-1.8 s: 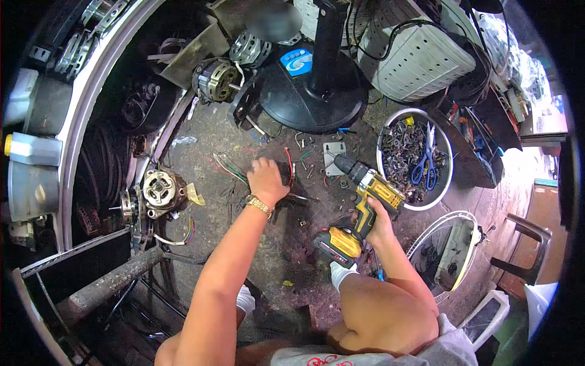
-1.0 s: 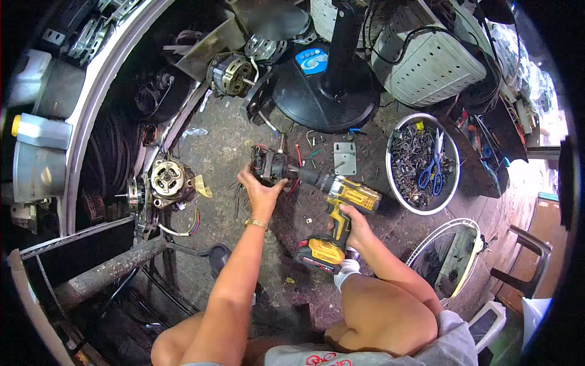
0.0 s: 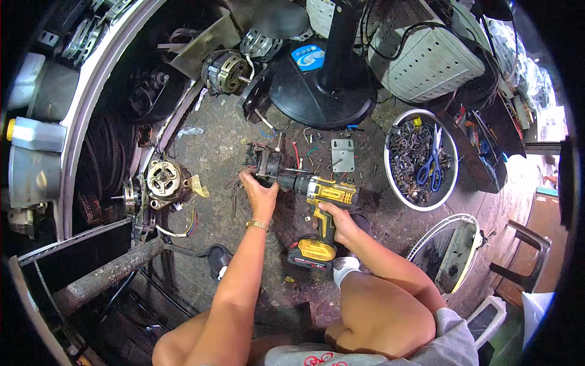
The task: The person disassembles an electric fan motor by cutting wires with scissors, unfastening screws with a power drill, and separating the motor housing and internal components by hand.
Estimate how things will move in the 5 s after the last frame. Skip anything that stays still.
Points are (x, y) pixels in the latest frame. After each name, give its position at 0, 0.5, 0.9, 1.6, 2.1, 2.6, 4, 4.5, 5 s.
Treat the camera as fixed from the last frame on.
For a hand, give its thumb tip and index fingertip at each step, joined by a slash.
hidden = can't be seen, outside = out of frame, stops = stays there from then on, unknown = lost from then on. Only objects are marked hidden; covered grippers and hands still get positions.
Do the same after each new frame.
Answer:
yellow cordless drill: (324, 199) (323, 197) (325, 197) (342, 199) (452, 178) (432, 177) (428, 174) (428, 180) (428, 180)
dark fan motor body: (265, 165) (265, 164) (267, 163) (266, 172) (267, 177) (269, 176) (269, 178) (272, 177) (264, 171)
left hand: (278, 179)/(254, 169) (277, 182)/(253, 169) (254, 179)/(253, 171) (253, 188)/(248, 184) (276, 195)/(256, 190) (276, 194)/(259, 188) (317, 173)/(316, 173) (275, 196)/(265, 161) (267, 190)/(257, 159)
right hand: (320, 204)/(315, 202) (319, 200)/(311, 199) (321, 200)/(313, 199) (343, 205)/(335, 205) (441, 185)/(444, 176) (432, 182)/(445, 163) (417, 180)/(433, 157) (349, 196)/(349, 180) (319, 198)/(320, 181)

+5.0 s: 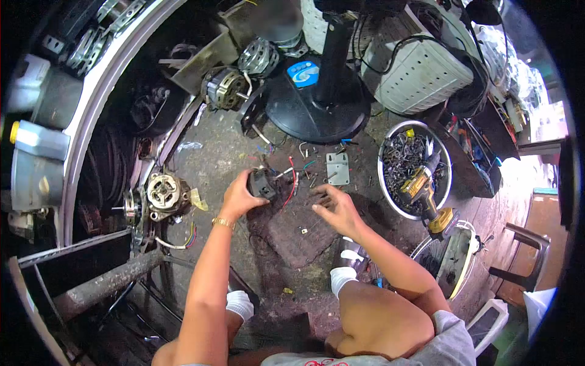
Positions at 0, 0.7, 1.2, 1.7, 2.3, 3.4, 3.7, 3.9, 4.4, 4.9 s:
dark fan motor body: (261, 185) (313, 201) (310, 216) (238, 247) (300, 212) (302, 210) (304, 211) (307, 216) (312, 228) (310, 224)
rotor with shaft and end cover: hidden (320, 186) (350, 159) (261, 165) stops
bundle of colored wires: hidden hidden hidden hidden hidden hidden hidden hidden (286, 175) (307, 150)
left hand: (265, 203)/(254, 173) (310, 218)/(304, 180) (307, 236)/(305, 195) (237, 257)/(241, 226) (305, 228)/(286, 189) (303, 214)/(291, 191) (285, 192)/(288, 189) (284, 196)/(298, 203) (283, 201)/(291, 191) (285, 210)/(295, 199)
right hand: (315, 210)/(316, 193) (327, 179)/(317, 176) (363, 126)/(348, 134) (272, 146)/(268, 149) (311, 224)/(306, 192) (316, 202)/(314, 196) (323, 198)/(316, 197) (321, 216)/(316, 201) (317, 244)/(318, 214) (314, 244)/(316, 217)

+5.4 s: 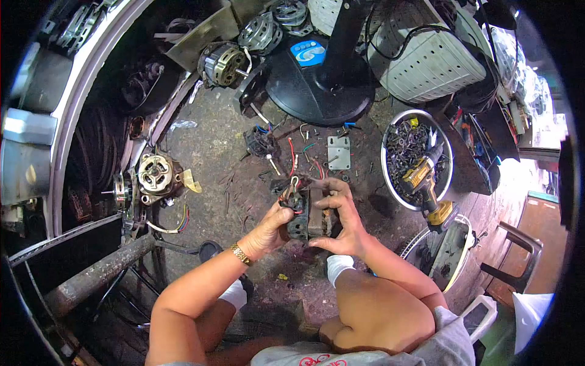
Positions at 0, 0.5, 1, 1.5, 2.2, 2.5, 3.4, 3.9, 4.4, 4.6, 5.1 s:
yellow cordless drill: (423, 178) (423, 178) (422, 172) (452, 193) (367, 205) (367, 206) (372, 202) (409, 176) (418, 174) stops
dark fan motor body: (306, 213) (322, 203) (300, 182) (281, 175) (274, 172) (278, 172) (286, 172) (282, 176) (303, 203) (301, 202) (291, 208)
bundle of colored wires: (300, 146) (287, 160) (275, 172) (239, 184) (234, 185) (236, 184) (245, 185) (248, 184) (274, 182) (275, 185) (259, 193)
small black capacitor: (279, 185) (279, 179) (259, 187) (257, 201) (255, 200) (258, 199) (268, 199) (264, 190) hidden hidden hidden
left hand: (287, 210)/(304, 185) (297, 206)/(318, 184) (310, 207)/(299, 172) (296, 186)/(273, 165) (283, 177)/(263, 165) (286, 178)/(265, 166) (290, 180)/(274, 164) (299, 186)/(282, 170) (308, 203)/(307, 194) (305, 202)/(303, 193) (296, 209)/(287, 196)
right hand: (309, 246)/(319, 203) (324, 237)/(329, 186) (420, 200)/(430, 169) (433, 206)/(442, 192) (359, 228)/(359, 207) (357, 228)/(358, 208) (364, 220)/(361, 206) (416, 187)/(421, 155) (383, 191)/(381, 163) (314, 190)/(311, 180) (302, 197)/(302, 182)

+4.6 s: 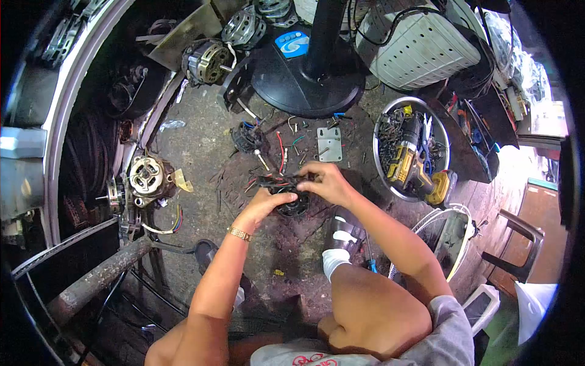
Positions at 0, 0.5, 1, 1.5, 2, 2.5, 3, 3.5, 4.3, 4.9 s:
dark fan motor body: (290, 198) (282, 204) (283, 197) (278, 193) (280, 196) (280, 196) (280, 196) (284, 188) stops
bundle of colored wires: (262, 181) (249, 189) (266, 163) (266, 159) (262, 156) (260, 154) (261, 152) (259, 152) (304, 170) (341, 186)
left hand: (294, 197)/(293, 187) (287, 204)/(278, 191) (286, 202)/(277, 179) (286, 188)/(283, 180) (288, 184)/(283, 178) (287, 182)/(286, 176) (288, 184)/(283, 175) (292, 184)/(287, 176) (290, 185)/(290, 173) (292, 171)/(294, 168)
right hand: (302, 185)/(299, 174) (292, 191)/(292, 176) (303, 174)/(301, 173) (299, 174)/(298, 169) (291, 186)/(294, 168) (292, 186)/(294, 169) (294, 182)/(298, 167) (296, 178)/(294, 173) (304, 171)/(301, 168) (321, 178)/(322, 178)

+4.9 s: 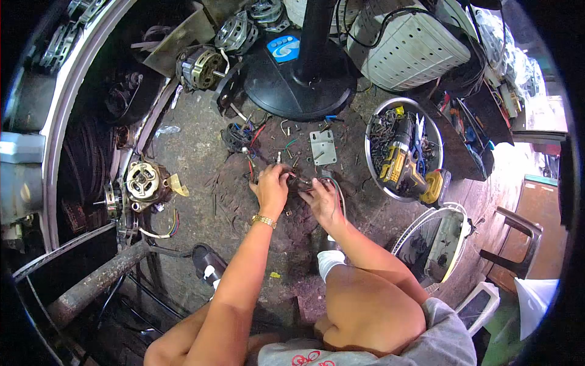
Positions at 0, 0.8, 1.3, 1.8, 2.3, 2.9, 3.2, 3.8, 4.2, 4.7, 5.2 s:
blue-handled scissors: (419, 146) (419, 146) (419, 146) (419, 139) (432, 144) (348, 187) (338, 173) (304, 219) (292, 202) (292, 203) (424, 151)
bundle of colored wires: (334, 188) (330, 172) (315, 144) (303, 139) (304, 136) (304, 137) (304, 138) (281, 137) (278, 138) (283, 135) (211, 127)
left hand: (285, 174)/(287, 171) (285, 203)/(273, 173) (300, 167)/(295, 167) (283, 154)/(288, 156) (286, 154)/(285, 156) (283, 151)/(284, 154) (280, 151)/(280, 153) (266, 158)/(264, 153) (266, 163)/(265, 156) (268, 159)/(268, 153) (223, 152)/(201, 133)
right hand: (314, 181)/(314, 180) (312, 184)/(309, 187) (387, 168)/(388, 162) (411, 152)/(420, 143) (420, 144)/(425, 141) (344, 195)/(328, 187) (328, 197)/(325, 191) (305, 231)/(300, 235) (289, 207)/(286, 216) (288, 215)/(292, 220) (422, 168)/(433, 150)

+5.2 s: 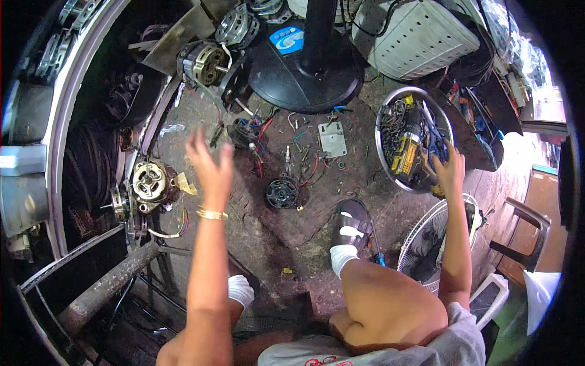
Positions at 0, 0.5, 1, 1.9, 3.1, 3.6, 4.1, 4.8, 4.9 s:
blue-handled scissors: (436, 142) (431, 142) (431, 142) (431, 142) (447, 132) (353, 186) stops
small black capacitor: hidden hidden (335, 163) (331, 161) (306, 148) (303, 147) (311, 149) stops
left hand: (230, 149)/(206, 130) (292, 208)/(272, 176) (302, 194)/(295, 170) (315, 172)/(314, 168) (308, 162)/(305, 161) stops
right hand: (434, 159)/(444, 141) (328, 177)/(321, 161) (330, 174)/(329, 151) (338, 162)/(331, 147) (450, 146)/(454, 129) (359, 212)/(363, 183) (360, 206)/(366, 181) stops

